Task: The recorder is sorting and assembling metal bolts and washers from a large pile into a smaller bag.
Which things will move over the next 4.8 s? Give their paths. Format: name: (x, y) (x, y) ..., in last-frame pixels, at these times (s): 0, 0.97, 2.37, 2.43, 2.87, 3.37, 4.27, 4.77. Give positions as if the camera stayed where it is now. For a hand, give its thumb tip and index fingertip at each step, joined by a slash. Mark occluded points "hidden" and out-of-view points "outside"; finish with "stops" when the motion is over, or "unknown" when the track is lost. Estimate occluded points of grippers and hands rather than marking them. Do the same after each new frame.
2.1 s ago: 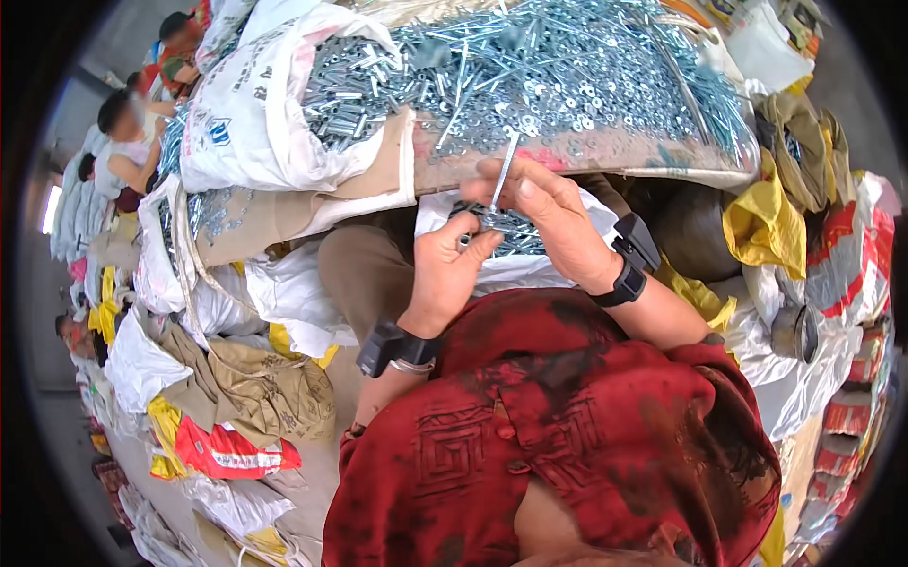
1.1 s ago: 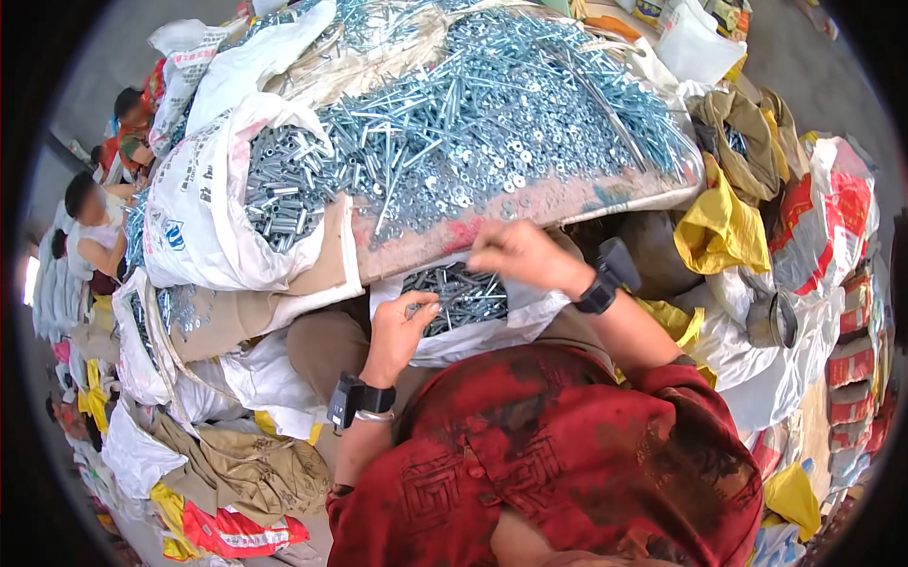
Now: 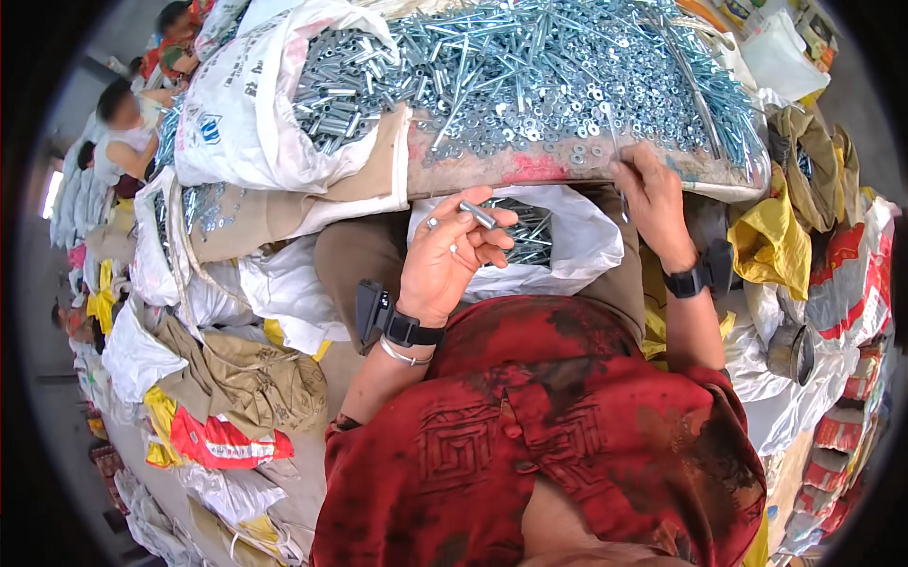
long silver bolt: (619, 173) hidden (470, 207) (467, 204) (523, 232) (537, 243) (525, 189) (519, 197)
short metal sleeve: (478, 214) hidden (489, 250) (488, 251) (493, 259) (505, 261) hidden hidden
small metal washer: hidden hidden hidden hidden (556, 198) (538, 241) (521, 221) (515, 225)
left hand: (462, 212)/(485, 189) (507, 238)/(513, 230) (498, 234)/(499, 243) (495, 234)/(497, 243) (501, 261)/(489, 256) (514, 257)/(508, 254) (532, 243)/(529, 249) (526, 245)/(521, 249)
right hand: (619, 166)/(626, 165) (455, 255)/(468, 202) (594, 129)/(598, 125) (591, 132)/(593, 129) (561, 192)/(553, 196) (576, 204)/(552, 208) (629, 126)/(635, 118) (632, 122)/(640, 118)

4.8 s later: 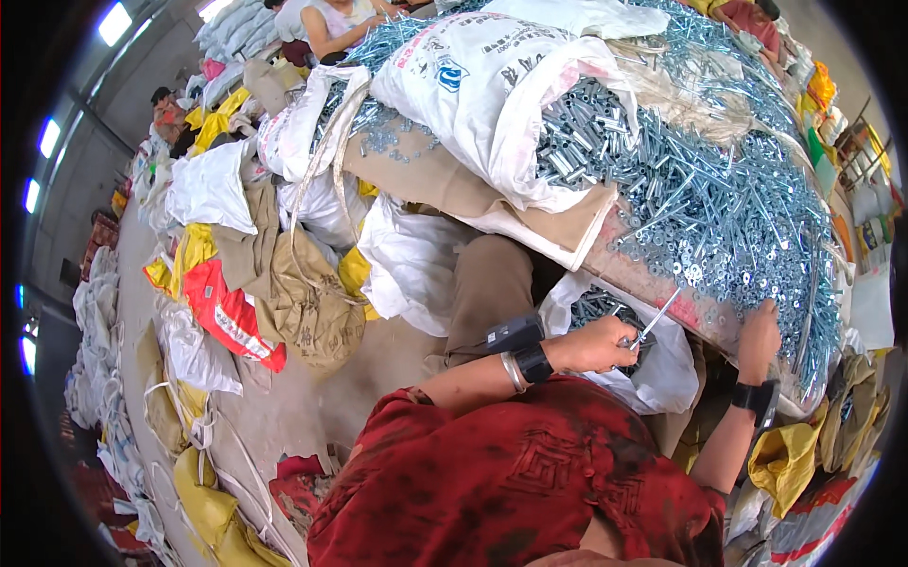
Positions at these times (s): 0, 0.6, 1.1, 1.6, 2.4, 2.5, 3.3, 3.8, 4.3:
long silver bolt: (654, 320) (674, 351) (688, 319) (683, 324) (675, 324) (676, 327) hidden hidden hidden
short metal sleeve: hidden hidden hidden hidden (615, 340) (616, 343) (590, 314) (601, 327) (622, 308)
small metal washer: (638, 339) (649, 359) (663, 335) (656, 335) (645, 335) (646, 337) hidden hidden hidden
left hand: (637, 359)/(629, 359) (636, 372)/(631, 363) (659, 357)/(646, 346) (656, 354)/(650, 346) (632, 351)/(625, 343) (633, 351)/(627, 341) (613, 329)/(607, 327) (613, 315)/(613, 325) (618, 287)/(636, 295)
right hand: (751, 309)/(758, 308) (712, 333)/(705, 333) (671, 329)/(666, 320) (660, 317)/(640, 306) (674, 309)/(661, 320) (675, 312)/(666, 326) (704, 267)/(708, 279) (713, 283)/(724, 289) (760, 340)/(758, 338)

